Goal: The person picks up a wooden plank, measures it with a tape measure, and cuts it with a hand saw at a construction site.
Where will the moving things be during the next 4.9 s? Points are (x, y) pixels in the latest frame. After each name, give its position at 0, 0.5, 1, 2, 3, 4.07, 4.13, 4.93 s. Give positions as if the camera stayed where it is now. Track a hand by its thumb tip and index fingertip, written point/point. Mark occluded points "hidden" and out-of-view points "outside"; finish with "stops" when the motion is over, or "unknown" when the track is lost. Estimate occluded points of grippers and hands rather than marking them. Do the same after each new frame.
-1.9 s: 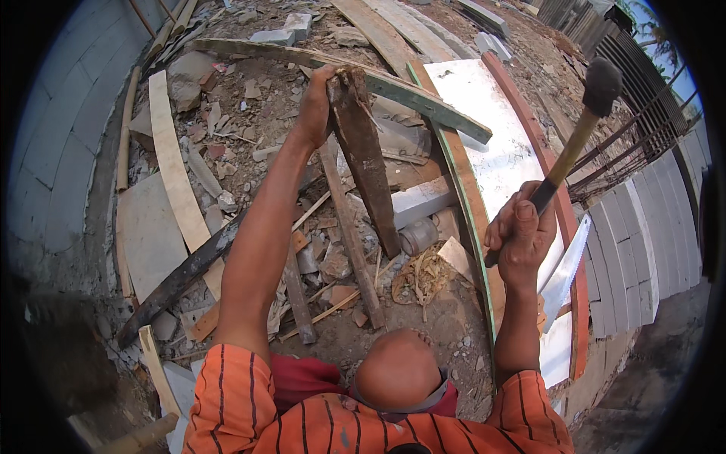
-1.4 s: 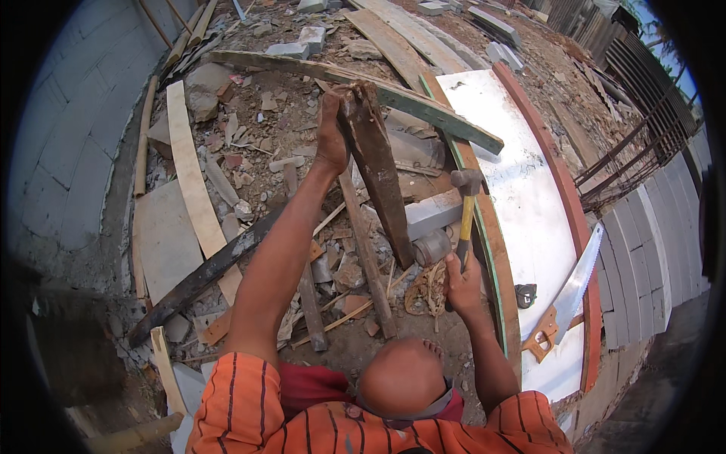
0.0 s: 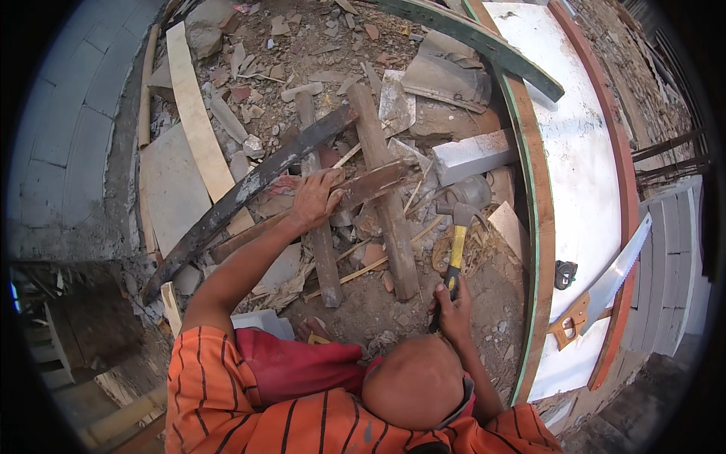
claw hammer with yellow and black handle: (456, 250) (439, 235) (619, 261) (560, 240) (423, 254) (594, 243) (609, 288) (378, 223)
left hand: (342, 197)/(340, 171) (335, 208)/(340, 176) (333, 210)/(337, 177) (342, 212)/(340, 179) (297, 231)/(290, 201) (305, 219)/(290, 218) (305, 218)/(292, 217) (309, 217)/(293, 210)
right hand: (439, 283)/(443, 278) (429, 278)/(436, 264) (543, 232)/(568, 221) (449, 216)/(459, 205) (420, 287)/(423, 279) (426, 229)/(430, 236) (447, 234)/(444, 239) (377, 242)/(384, 242)

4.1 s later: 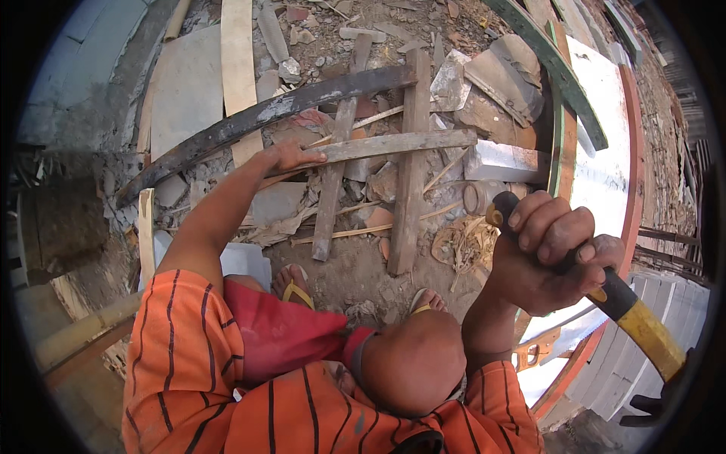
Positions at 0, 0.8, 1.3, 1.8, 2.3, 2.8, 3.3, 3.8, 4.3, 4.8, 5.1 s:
claw hammer with yellow and black handle: (635, 321) (405, 190) (402, 176) (520, 210) (450, 223) (485, 260) stops
weathered brown wooden plank: (335, 152) (339, 152) (337, 152) (343, 165) (338, 162) (372, 124) (450, 108) (436, 132) (437, 129) (433, 134) (430, 132)
long blackened wooden beam: (259, 116) (259, 116) (259, 116) (259, 116) (259, 116) (259, 116) (259, 116) (252, 121) (257, 125) (257, 123) (262, 75)
left hand: (326, 160)/(307, 155) (328, 160)/(310, 148) (327, 159)/(310, 153) (314, 185)/(315, 147) (316, 181)/(315, 145) (354, 136)/(349, 143) (393, 141)/(381, 115) (223, 124)/(203, 145) (214, 125)/(215, 165) (216, 129)/(222, 130) (207, 99)/(217, 96)
right hand: (516, 229)/(497, 231) (396, 209)/(401, 212) (404, 213)/(409, 220) (485, 239)/(484, 235) (431, 253)/(432, 261) (457, 261)/(480, 249) (413, 216)/(452, 191) (417, 223)/(441, 205) stops

